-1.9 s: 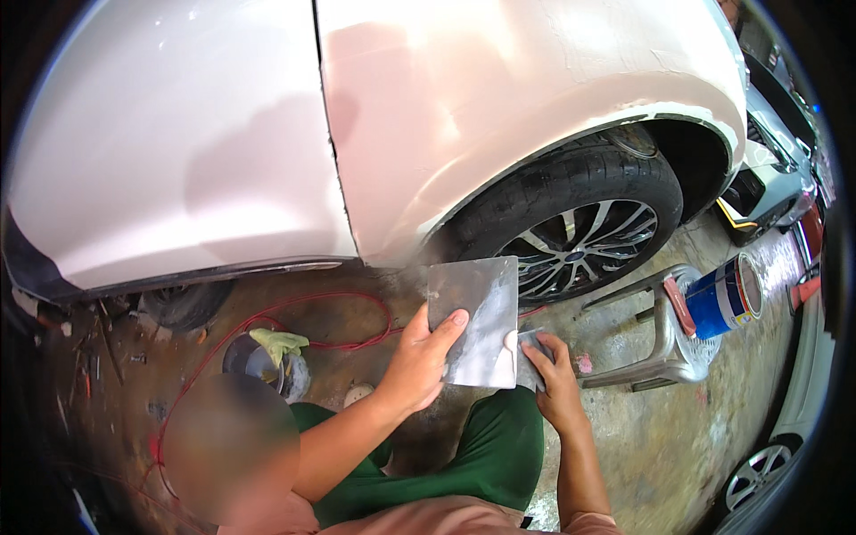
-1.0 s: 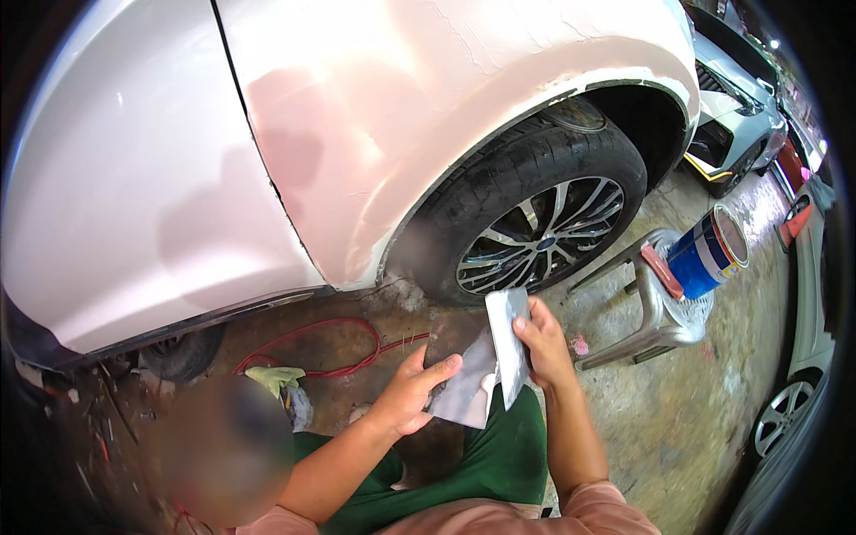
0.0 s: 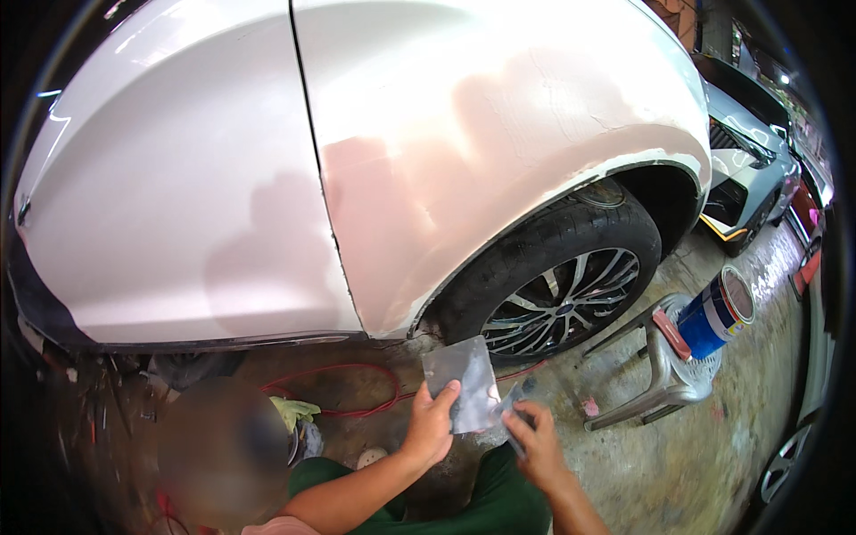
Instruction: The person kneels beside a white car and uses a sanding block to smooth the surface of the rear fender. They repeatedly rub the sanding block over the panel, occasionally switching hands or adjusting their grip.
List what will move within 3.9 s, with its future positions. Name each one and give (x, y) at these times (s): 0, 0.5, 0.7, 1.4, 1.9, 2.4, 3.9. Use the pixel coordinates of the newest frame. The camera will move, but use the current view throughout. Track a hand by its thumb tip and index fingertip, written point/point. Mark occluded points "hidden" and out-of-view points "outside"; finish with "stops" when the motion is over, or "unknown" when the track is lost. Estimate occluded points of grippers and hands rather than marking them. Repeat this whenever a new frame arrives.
dark metal putty spreader: (463, 383) (460, 367) (441, 366) (449, 373) (445, 371) (450, 375) (459, 377)
light gray putty spreader: (514, 421) (499, 423) (600, 294) (601, 45) (639, 152) (604, 42) (630, 147)
left hand: (457, 383)/(456, 372) (452, 384)/(444, 372) (433, 382)/(429, 368) (442, 385)/(437, 371) (438, 383)/(435, 369) (446, 386)/(440, 374) (450, 387)/(448, 373)
right hand: (518, 443)/(502, 419) (516, 444)/(489, 425) (616, 324)/(601, 292) (637, 58)/(589, 34) (660, 170)/(631, 135) (641, 55)/(602, 34) (645, 161)/(623, 129)

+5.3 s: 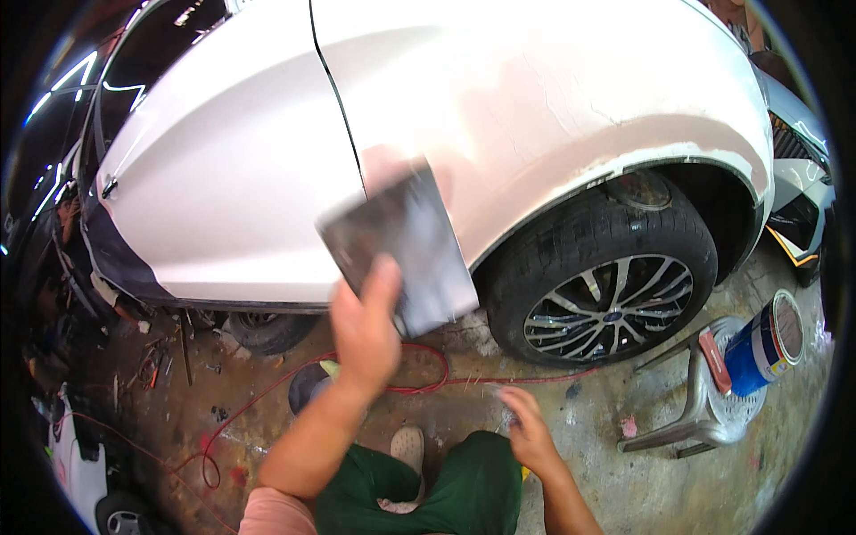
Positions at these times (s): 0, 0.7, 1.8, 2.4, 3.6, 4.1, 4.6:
dark metal putty spreader: (399, 249) outside outside outside (329, 3) hidden hidden
light gray putty spreader: (506, 404) (688, 202) (591, 86) (576, 106) (575, 156) (496, 77) (558, 187)
left hand: (386, 263)/(383, 237) outside outside outside outside outside outside
right hand: (510, 427)/(499, 396) (702, 233)/(679, 178) (627, 100)/(574, 72) (615, 127)/(558, 94) (594, 186)/(550, 152) (517, 86)/(474, 75) (568, 220)/(525, 190)

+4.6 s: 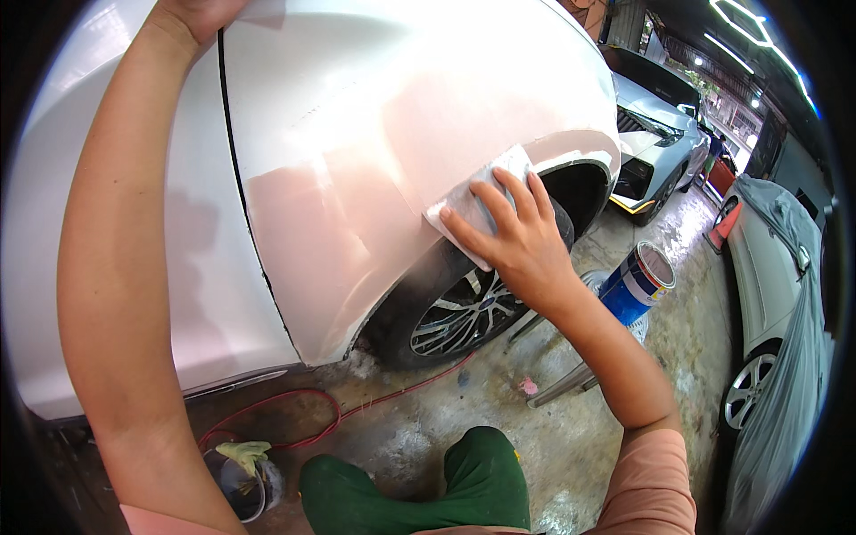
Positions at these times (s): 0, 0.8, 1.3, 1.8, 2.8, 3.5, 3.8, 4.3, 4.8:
light gray putty spreader: (481, 205) (539, 349) (542, 324) (538, 181) (548, 174) (546, 190) (567, 162) (561, 185) (525, 174)
right hand: (490, 235)/(451, 212) (543, 364)/(546, 338) (610, 322)/(554, 291) (520, 224)/(527, 176) (529, 217)/(533, 173) (530, 232)/(533, 190) (545, 194)/(557, 153) (543, 221)/(550, 178) (504, 223)/(508, 177)

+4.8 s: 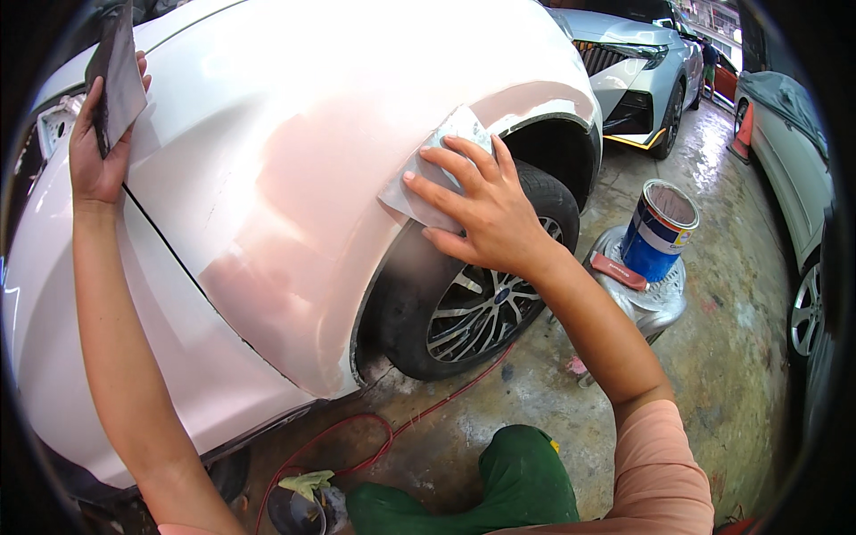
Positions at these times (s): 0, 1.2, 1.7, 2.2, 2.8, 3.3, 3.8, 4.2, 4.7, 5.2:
dark metal putty spreader: (116, 80) (120, 80) (121, 79) (120, 81) (125, 102) (165, 133) (426, 460) (418, 484) (346, 500) (349, 504)
light gray putty spreader: (439, 171) (470, 169) (474, 173) (463, 145) (523, 276) (577, 397) (473, 473) (486, 443) (477, 460) (476, 431)
left hand: (101, 81)/(126, 62) (101, 81)/(129, 59) (104, 80)/(130, 59) (103, 82)/(131, 58) (98, 88)/(125, 65) (129, 129)/(153, 116) (419, 462)/(416, 450) (400, 485)/(405, 471) (341, 505)/(343, 493) (343, 508)/(345, 498)
right hand: (438, 231)/(414, 185) (465, 225)/(452, 173) (470, 222)/(455, 175) (461, 198)/(444, 148) (511, 339)/(519, 269) (595, 404)/(580, 379) (493, 481)/(458, 477) (493, 434)/(489, 416) (489, 458)/(477, 438) (494, 437)/(485, 421)

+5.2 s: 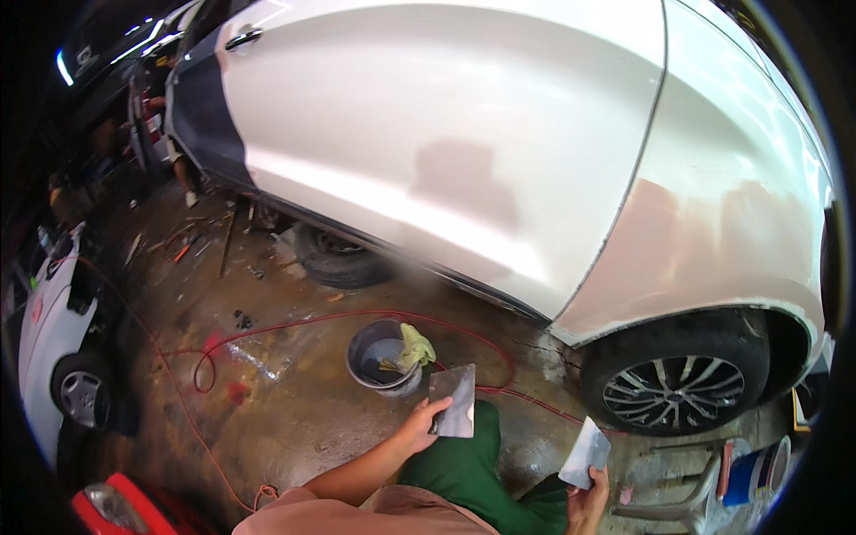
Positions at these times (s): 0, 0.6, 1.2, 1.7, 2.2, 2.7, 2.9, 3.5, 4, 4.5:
dark metal putty spreader: (452, 401) (457, 453) (465, 465) (485, 459) (482, 448) (499, 476) (506, 485) outside hidden (164, 121)
light gray putty spreader: (586, 453) (587, 473) (753, 382) (705, 167) (795, 163) (673, 390) (621, 495) outside outside outside
left hand: (449, 399)/(451, 394) (456, 437)/(472, 450) (466, 453)/(479, 466) (486, 450)/(495, 453) (481, 437)/(492, 447) (492, 463)/(495, 471) (503, 466)/(503, 473) (71, 362)/(284, 386) unknown
right hand: (592, 469)/(596, 454) (582, 477)/(586, 473) (746, 392)/(767, 360) (717, 185)/(702, 167) (816, 178)/(789, 129) (667, 427)/(672, 385) (616, 520)/(634, 474) outside outside outside

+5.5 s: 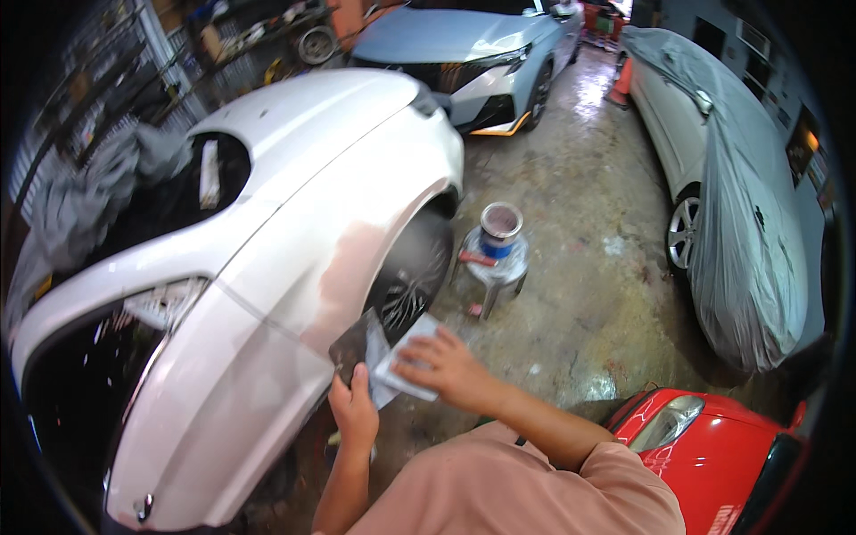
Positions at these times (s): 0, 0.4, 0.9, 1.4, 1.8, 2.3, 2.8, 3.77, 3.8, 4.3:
dark metal putty spreader: (364, 358) (437, 272) (481, 279) (493, 288) (471, 283) (497, 286) (488, 279) (368, 241) (361, 238) (268, 185)
light gray putty spreader: (412, 357) (497, 334) (529, 296) (529, 251) (574, 267) (543, 299) (526, 291) (517, 251) (514, 248) (468, 211)
left hand: (360, 368)/(356, 356) (433, 281)/(424, 273) (482, 285)/(473, 274) (483, 286)/(486, 284) (461, 285)/(460, 277) (499, 288)/(491, 281) (492, 287)/(478, 283) (353, 241)/(345, 238) (347, 238)/(340, 235) (257, 184)/(270, 182)
right hand: (429, 380)/(396, 367) (510, 356)/(488, 340) (536, 324)/(518, 299) (536, 265)/(524, 240) (575, 293)/(567, 257) (554, 325)/(538, 299) (541, 316)/(520, 295) (533, 247)/(515, 244) (530, 242)/(511, 239) (500, 190)/(468, 194)

